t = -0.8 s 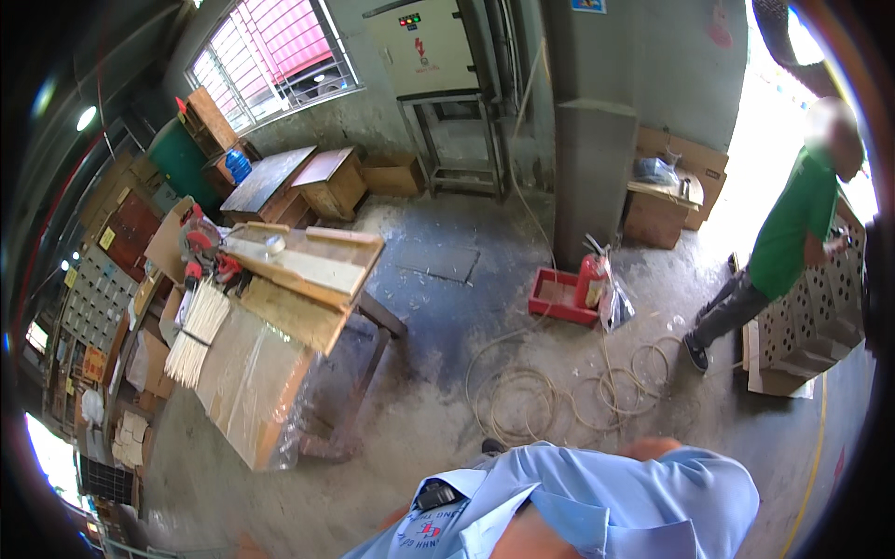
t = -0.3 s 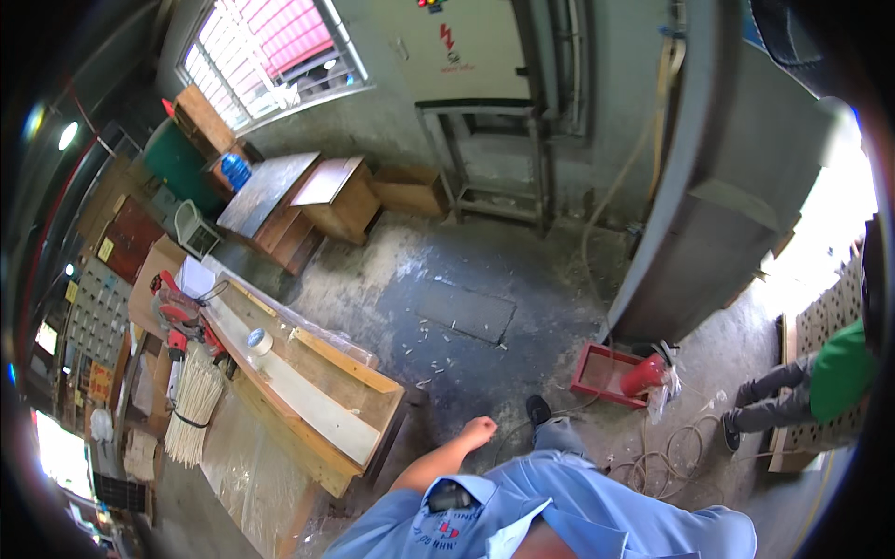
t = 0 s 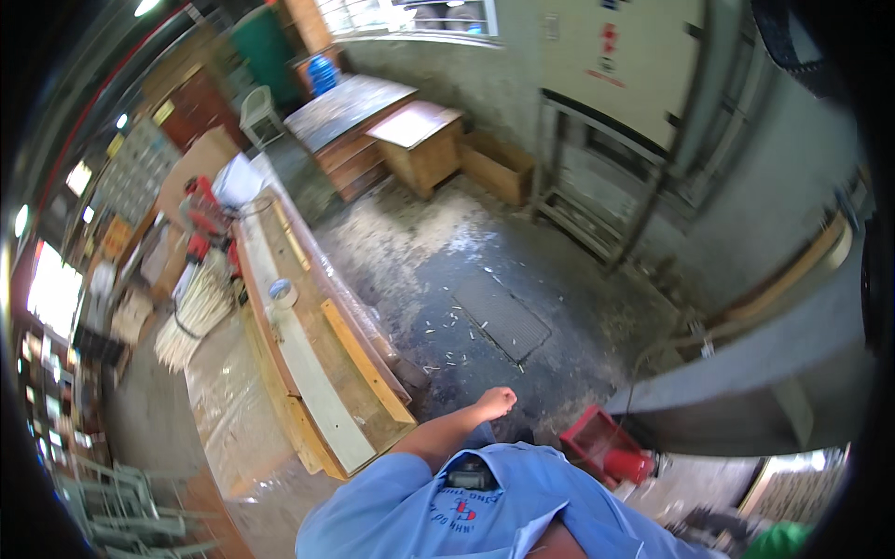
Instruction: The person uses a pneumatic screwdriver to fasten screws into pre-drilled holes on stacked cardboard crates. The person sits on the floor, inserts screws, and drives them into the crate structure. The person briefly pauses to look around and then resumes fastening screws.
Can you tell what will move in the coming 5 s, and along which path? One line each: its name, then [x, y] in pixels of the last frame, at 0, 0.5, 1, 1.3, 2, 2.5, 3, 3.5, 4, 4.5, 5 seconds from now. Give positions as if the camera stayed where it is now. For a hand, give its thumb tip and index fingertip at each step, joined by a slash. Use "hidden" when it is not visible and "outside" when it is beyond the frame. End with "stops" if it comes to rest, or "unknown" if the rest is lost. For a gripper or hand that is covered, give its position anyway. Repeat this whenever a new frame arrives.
thin white stick: hidden hidden [480, 151] [347, 147] [233, 310] [255, 241] [262, 244] stops
small black electronic device: [470, 477] [470, 477] [470, 477] [470, 477] [470, 477] [470, 477] [470, 477] [470, 477] [470, 477] [470, 477] [318, 207]
left hand: [514, 403]/[511, 405] [466, 310]/[464, 313] [410, 227]/[407, 228] [344, 185]/[338, 187] [251, 288]/[246, 296] [279, 220]/[274, 222] [280, 251]/[279, 264] [294, 253]/[297, 263] [318, 207]/[317, 213] [374, 201]/[377, 206] [374, 202]/[377, 206]
right hand: [601, 399]/[599, 402] [582, 311]/[583, 322] [499, 119]/[502, 123] [353, 128]/[354, 134] [386, 217]/[389, 226] [399, 201]/[401, 208] [410, 165]/[417, 166] [361, 160]/[366, 161] [273, 153]/[271, 155] [287, 88]/[279, 91] [335, 92]/[333, 95]

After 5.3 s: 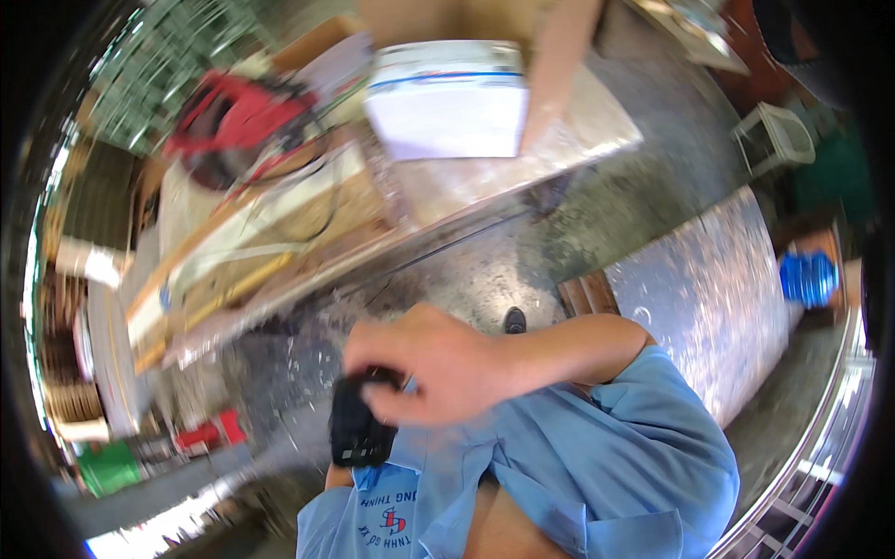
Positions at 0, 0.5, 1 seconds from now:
small black electronic device: [364, 416] [537, 218] [543, 195]
left hand: [424, 354]/[423, 341] [610, 179]/[605, 125] [611, 87]/[600, 87]
right hand: [379, 396]/[366, 379] [636, 157]/[639, 149] [638, 120]/[645, 99]

